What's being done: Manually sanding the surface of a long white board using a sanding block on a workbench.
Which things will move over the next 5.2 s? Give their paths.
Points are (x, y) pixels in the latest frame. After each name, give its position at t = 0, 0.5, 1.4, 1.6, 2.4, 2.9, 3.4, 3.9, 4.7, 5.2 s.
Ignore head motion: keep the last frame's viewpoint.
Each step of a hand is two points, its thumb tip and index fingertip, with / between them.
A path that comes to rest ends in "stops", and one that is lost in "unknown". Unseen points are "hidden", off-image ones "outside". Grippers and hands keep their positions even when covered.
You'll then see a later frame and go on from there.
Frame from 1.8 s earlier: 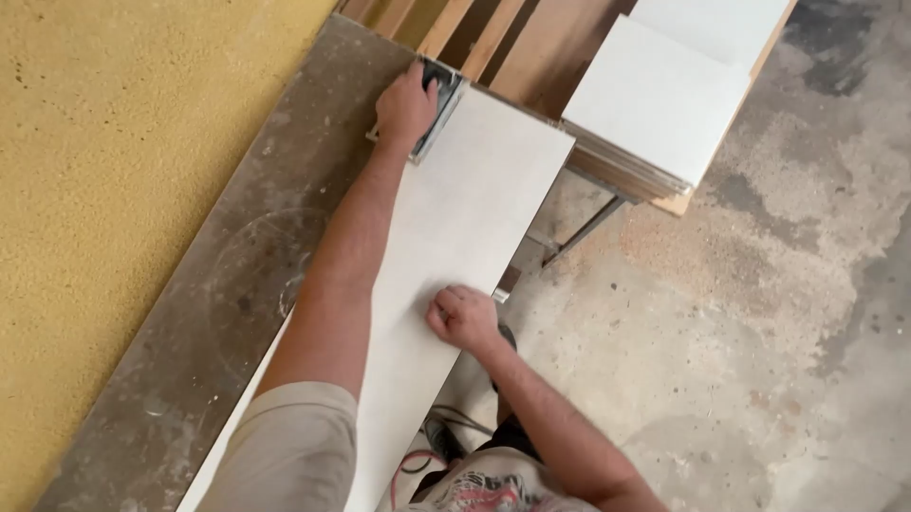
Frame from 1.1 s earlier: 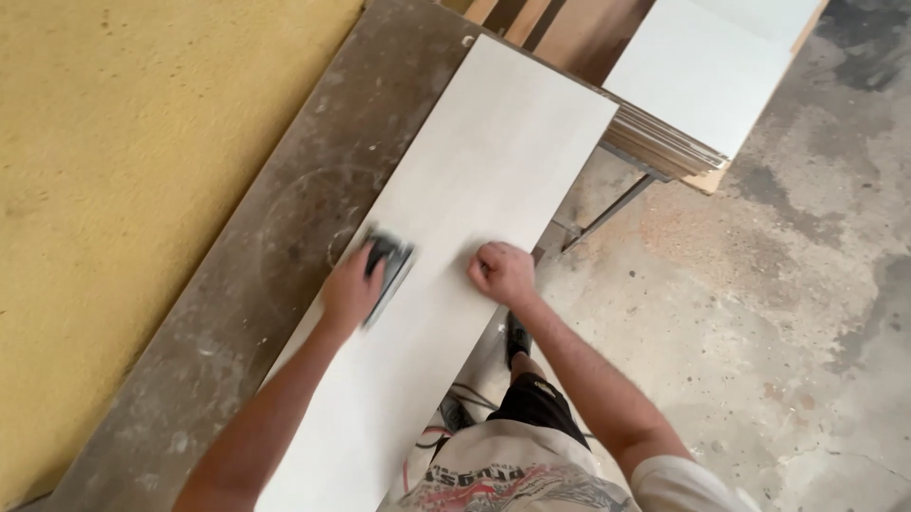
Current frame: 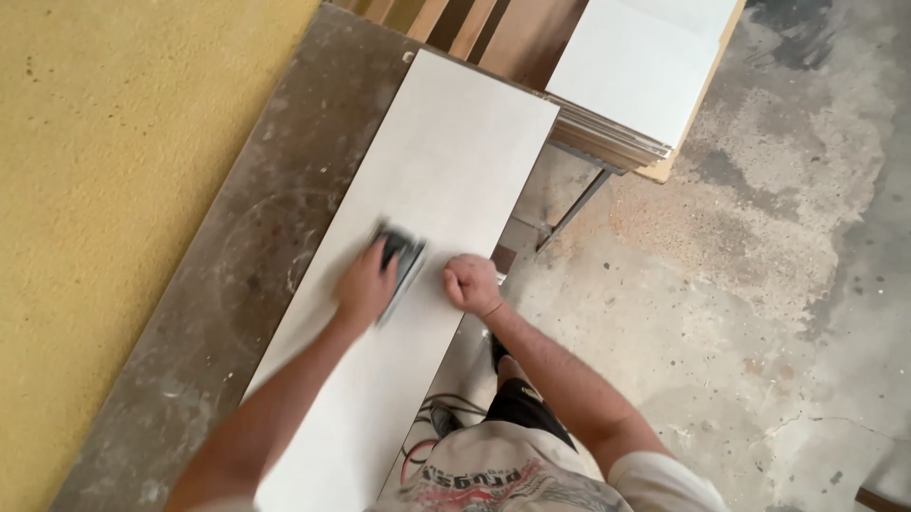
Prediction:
black hand sanding block: (384, 270) (434, 181) (486, 112) (426, 230) (514, 131) (400, 405) (532, 128) (388, 436) (401, 375) (493, 178)
left hand: (395, 259)/(386, 243) (448, 166)/(437, 158) (499, 94)/(485, 85) (437, 213)/(424, 198) (537, 114)/(522, 106) (413, 398)/(397, 378) (547, 106)/(537, 104) (399, 433)/(387, 409) (417, 368)/(403, 348) (506, 164)/(496, 163)
right hand: (448, 271)/(455, 287) (445, 273)/(453, 286) (447, 274)/(450, 285) (458, 279)/(459, 287) (453, 344)/(456, 331) (512, 322)/(471, 324) (534, 319)/(501, 323) (545, 324)/(519, 323) (549, 321)/(529, 319) (529, 322)/(505, 323)

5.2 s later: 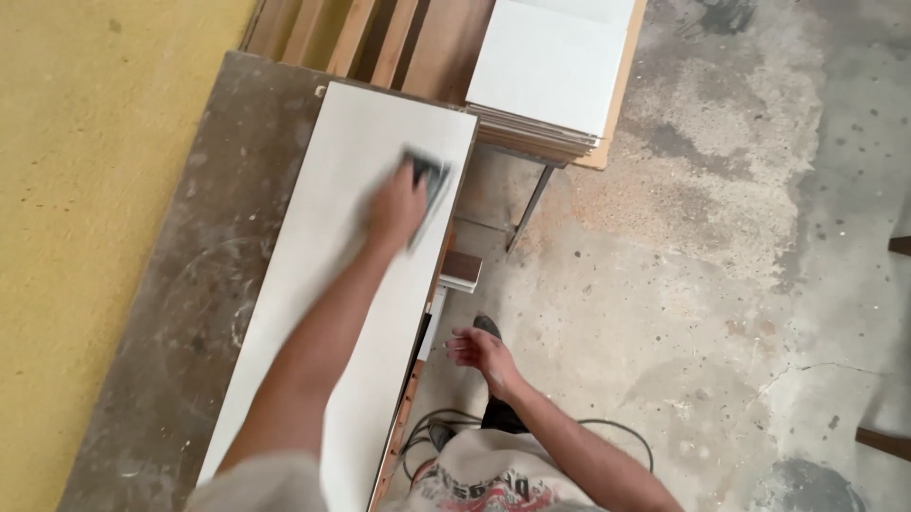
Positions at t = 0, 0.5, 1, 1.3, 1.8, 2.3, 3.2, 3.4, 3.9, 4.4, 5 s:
black hand sanding block: (413, 195) (323, 395) (363, 195) (369, 191) (267, 378) (317, 191) (331, 120) (319, 282) (313, 401) (382, 340) (355, 477)
left hand: (422, 179)/(414, 179) (330, 390)/(317, 371) (372, 178)/(362, 174) (379, 175)/(368, 165) (272, 362)/(260, 354) (321, 170)/(313, 169) (330, 93)/(320, 94) (325, 265)/(311, 254) (322, 388)/(309, 377) (392, 327)/(379, 316) (374, 465)/(358, 449)
right hand: (474, 329)/(453, 333) (457, 295)/(445, 291) (427, 285)/(429, 278) (428, 287)/(429, 282) (429, 290)/(431, 282) (421, 294)/(424, 289) (424, 288)/(426, 284) (427, 293)/(434, 288) (427, 291)/(432, 289) (515, 359)/(503, 362) (494, 453)/(486, 452)

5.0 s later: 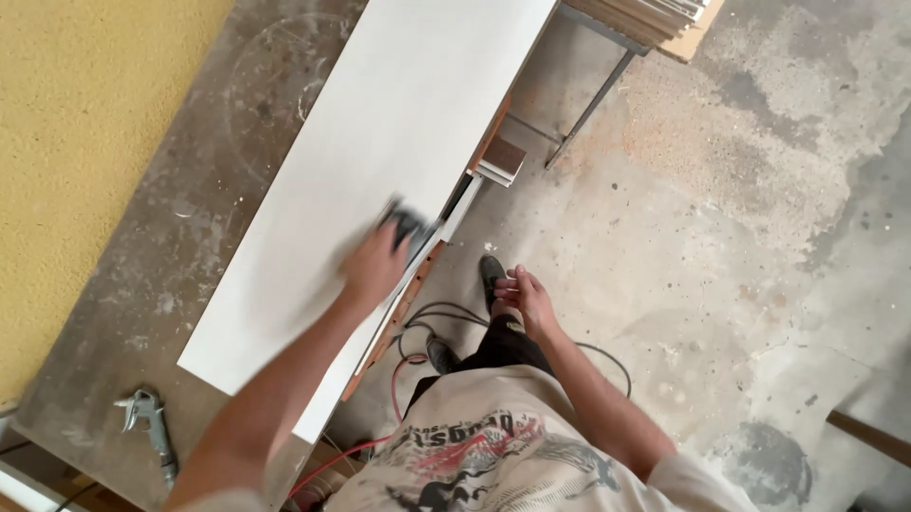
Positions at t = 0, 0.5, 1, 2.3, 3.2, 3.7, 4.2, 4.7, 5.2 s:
black hand sanding block: (393, 247) (381, 302) (349, 269) (330, 157) (312, 125) (227, 309) (277, 181) (273, 205) (276, 267)
left hand: (412, 240)/(399, 225) (393, 299)/(380, 280) (363, 259)/(351, 244) (338, 137)/(327, 125) (320, 103)/(309, 90) (232, 296)/(222, 286) (287, 166)/(275, 153) (282, 192)/(271, 180) (282, 252)/(273, 237)
right hand: (521, 266)/(509, 273) (529, 270)/(520, 275) (491, 279)/(482, 286) (416, 245)/(417, 245) (405, 248)/(406, 248) (414, 253)/(417, 253) (409, 250)/(414, 251) (407, 249)/(414, 247) (409, 253)/(416, 257)

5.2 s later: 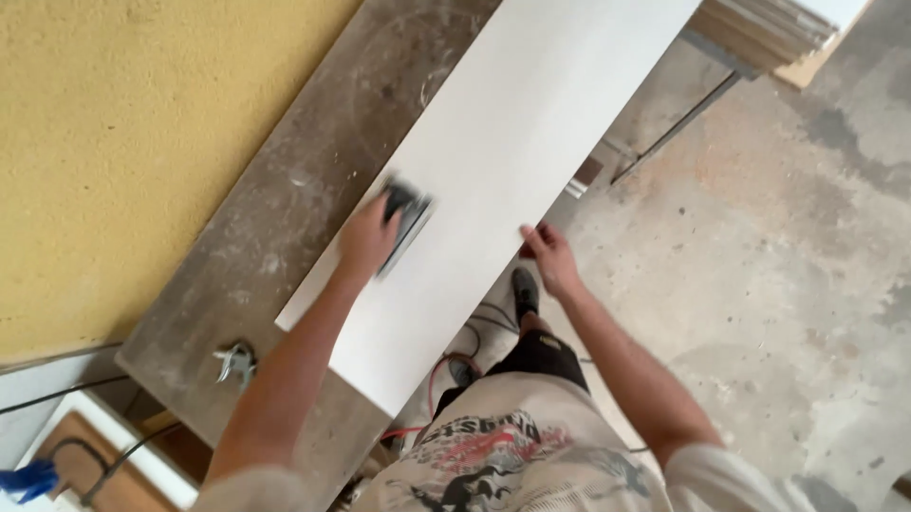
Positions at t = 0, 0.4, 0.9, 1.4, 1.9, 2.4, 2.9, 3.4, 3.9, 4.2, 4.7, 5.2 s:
black hand sanding block: (389, 226) (402, 257) (474, 193) (475, 249) (415, 354) (399, 261) (334, 297) (405, 263) (407, 307) (327, 361) (364, 339) (346, 293)
left hand: (398, 213)/(389, 198) (414, 248)/(401, 233) (486, 182)/(473, 165) (495, 243)/(484, 224) (430, 350)/(417, 333) (405, 249)/(398, 252) (323, 284)/(319, 289) (322, 427)/(315, 424) (255, 454)/(234, 458) (247, 460)/(228, 465) (243, 459)/(224, 466) (250, 451)/(231, 457)
right hand: (524, 227)/(525, 234) (524, 228)/(524, 232) (532, 226)/(529, 228) (589, 291)/(564, 283) (587, 298)/(564, 294) (532, 272)/(516, 270) (529, 233)/(517, 233) (399, 262)/(402, 230) (393, 302)/(390, 275) (312, 354)/(296, 333) (351, 334)/(341, 308) (330, 287)/(323, 261)

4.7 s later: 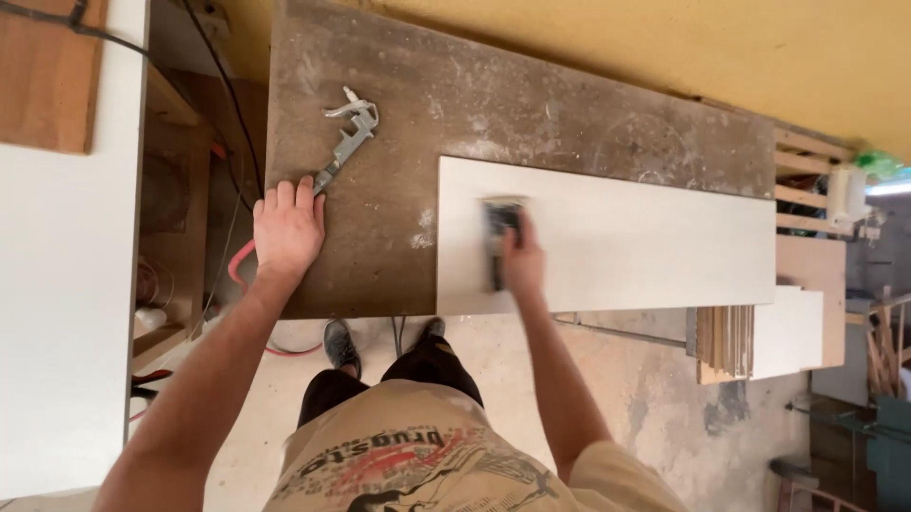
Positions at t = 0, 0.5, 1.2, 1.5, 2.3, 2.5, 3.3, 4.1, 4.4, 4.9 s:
black hand sanding block: (507, 243) (529, 205) (519, 259) (459, 240) (441, 243) (541, 251) (543, 273) (528, 288) (551, 305) (557, 306)
right hand: (509, 231)/(523, 210) (533, 191)/(547, 173) (521, 246)/(532, 227) (460, 225)/(470, 201) (441, 231)/(448, 203) (549, 238)/(560, 220) (543, 263)/(546, 241) (516, 290)/(513, 271) (539, 309)/(533, 291) (547, 310)/(541, 294)

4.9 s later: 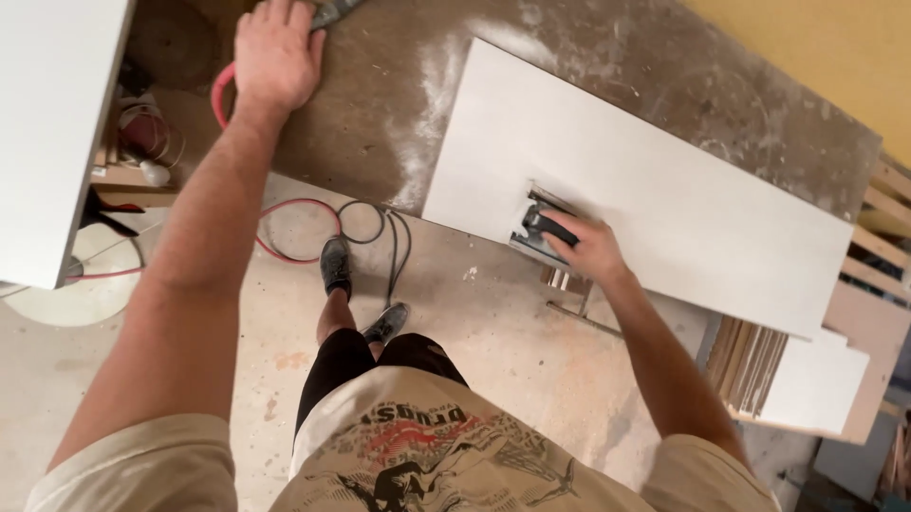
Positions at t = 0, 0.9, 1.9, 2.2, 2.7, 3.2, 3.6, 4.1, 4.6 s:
black hand sanding block: (559, 232) (556, 229) (463, 178) (559, 196) (550, 184) (561, 185) (586, 128) (571, 118) (534, 217)
left hand: (322, 34)/(308, 12) (323, 31)/(307, 15) (317, 29)/(303, 12) (321, 29)/(307, 8) (317, 24)/(302, 7) (320, 29)/(304, 7) (318, 37)/(304, 12) (322, 32)/(313, 11) (336, 50)/(332, 32)
right hand: (546, 235)/(544, 213) (543, 232)/(539, 212) (453, 181)/(449, 153) (561, 186)/(572, 163) (553, 166)/(566, 148) (563, 163)/(582, 157) (593, 102)/(608, 93) (583, 91)/(598, 87) (540, 205)/(565, 194)

